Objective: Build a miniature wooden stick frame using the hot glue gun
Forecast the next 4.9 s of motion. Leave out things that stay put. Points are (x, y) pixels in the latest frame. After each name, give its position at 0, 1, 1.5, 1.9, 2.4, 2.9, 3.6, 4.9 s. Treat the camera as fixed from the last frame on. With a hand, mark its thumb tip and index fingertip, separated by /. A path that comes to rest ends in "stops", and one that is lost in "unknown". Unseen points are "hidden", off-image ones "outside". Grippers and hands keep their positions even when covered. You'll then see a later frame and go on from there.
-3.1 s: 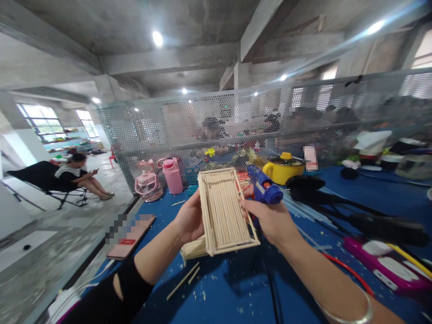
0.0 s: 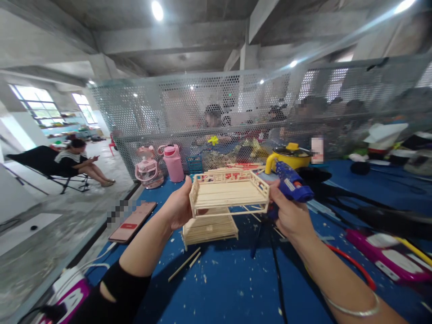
blue hot glue gun: (290, 184) (271, 212) (268, 217) (267, 222) (265, 222) (266, 217) (273, 210) (285, 204)
wooden stick frame with railings: (229, 193) (199, 222) (205, 231) (210, 209) (210, 209) (206, 214) (228, 203) (223, 210)
left hand: (196, 177)/(212, 185) (170, 203)/(184, 204) (172, 195)/(174, 185) (198, 219)/(211, 233) (216, 230)/(209, 230) (201, 218)/(203, 228) (206, 221)/(209, 236) (206, 219)/(197, 206)
right hand: (270, 184)/(269, 184) (239, 218)/(250, 210) unknown

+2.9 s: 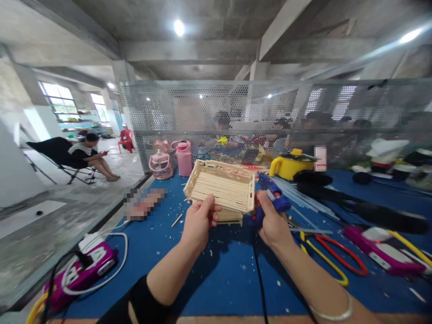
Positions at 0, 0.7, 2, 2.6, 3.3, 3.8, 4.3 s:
blue hot glue gun: (271, 196) (277, 197) (289, 188) (294, 187) (296, 188) (322, 187) (333, 189)
wooden stick frame with railings: (221, 187) (237, 187) (236, 185) (240, 187) (236, 190) (245, 170) (268, 183)
left hand: (216, 193)/(215, 205) (219, 197)/(220, 212) (219, 195)/(210, 187) (206, 189)/(198, 178) (206, 186)/(211, 189) (224, 163)/(224, 166) unknown
right hand: (260, 192)/(257, 192) (259, 189)/(256, 188) (271, 184)/(273, 184) (266, 192)/(277, 188) (264, 195)/(275, 191) (291, 180)/(297, 181) (306, 178)/(308, 182)

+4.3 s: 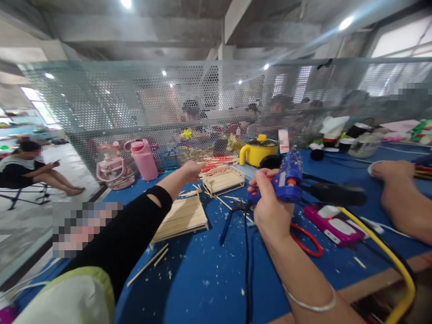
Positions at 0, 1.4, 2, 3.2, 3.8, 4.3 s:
blue hot glue gun: (286, 180) (217, 165) (236, 153) (213, 153) (211, 199) (225, 202)
wooden stick frame with railings: (223, 181) (211, 178) (225, 165) (212, 164) (217, 174) (217, 174)
right hand: (260, 171)/(263, 175) (215, 177)/(215, 173) (228, 163)/(230, 161) (207, 165)/(208, 163) (212, 214)/(211, 207) (219, 218)/(221, 214)

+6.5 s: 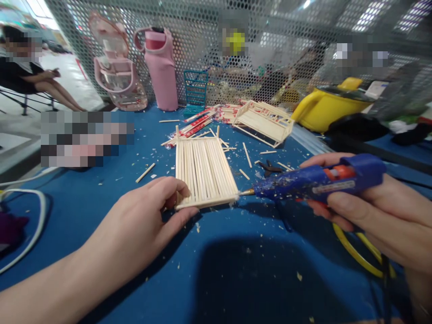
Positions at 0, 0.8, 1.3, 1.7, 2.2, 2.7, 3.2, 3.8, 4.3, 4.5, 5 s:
blue hot glue gun: (321, 180) (316, 177) (295, 179) (304, 173) (308, 176) (303, 176) (315, 176) (346, 153) (269, 138) (266, 135) (269, 143)
left hand: (195, 208)/(183, 203) (195, 209)/(182, 204) (192, 208)/(181, 204) (194, 208)/(182, 204) (195, 208)/(183, 202) (196, 206)/(183, 203) (195, 208)/(182, 204) (189, 204)/(187, 200) (190, 204)/(188, 196) (192, 205)/(186, 195) (196, 207)/(184, 190)
right hand: (317, 195)/(305, 168) (319, 183)/(299, 173) (304, 183)/(300, 196) (314, 176)/(307, 192) (317, 181)/(292, 170) (311, 183)/(294, 181) (318, 185)/(300, 178) (364, 157)/(332, 157) (275, 148)/(276, 121) (273, 142)/(267, 136) (246, 172)/(248, 178)

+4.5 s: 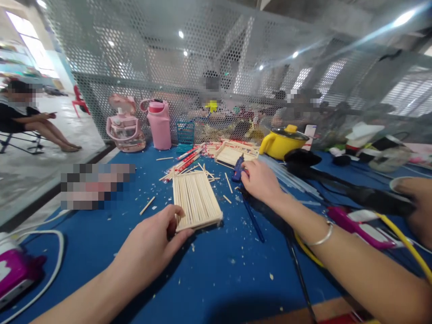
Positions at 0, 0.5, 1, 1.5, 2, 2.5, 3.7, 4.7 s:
short wooden stick: (227, 199) (226, 196) (234, 204) (235, 203) (226, 213) (220, 214) (220, 212) (224, 210)
left hand: (188, 226)/(183, 219) (191, 227)/(181, 215) (208, 222)/(205, 225) (205, 222)/(205, 224) stops
right hand: (243, 173)/(240, 168) (226, 197)/(228, 202) (232, 201)/(233, 202) (237, 210)/(238, 206) (228, 210)/(227, 211) (222, 211)/(221, 211) (221, 208)/(221, 209) (222, 212)/(221, 215)

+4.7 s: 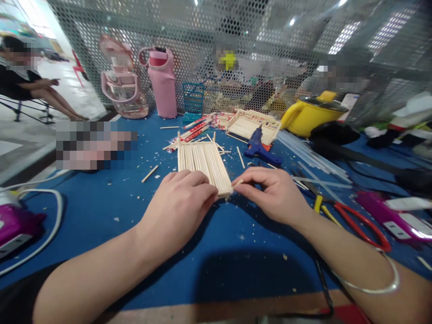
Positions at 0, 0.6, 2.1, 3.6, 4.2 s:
flat wooden stick platform: (203, 167) (203, 168) (222, 182) (216, 179) (221, 179)
short wooden stick: (237, 184) (236, 186) (202, 201) (197, 196) (202, 196)
left hand: (215, 195)/(215, 195) (216, 195)/(214, 196) (197, 216)/(188, 214) (202, 207)/(196, 214) (198, 206)/(194, 210)
right hand: (235, 186)/(233, 190) (235, 189)/(228, 184) (232, 198)/(223, 185) (199, 192)/(200, 199) (218, 203)/(213, 208)

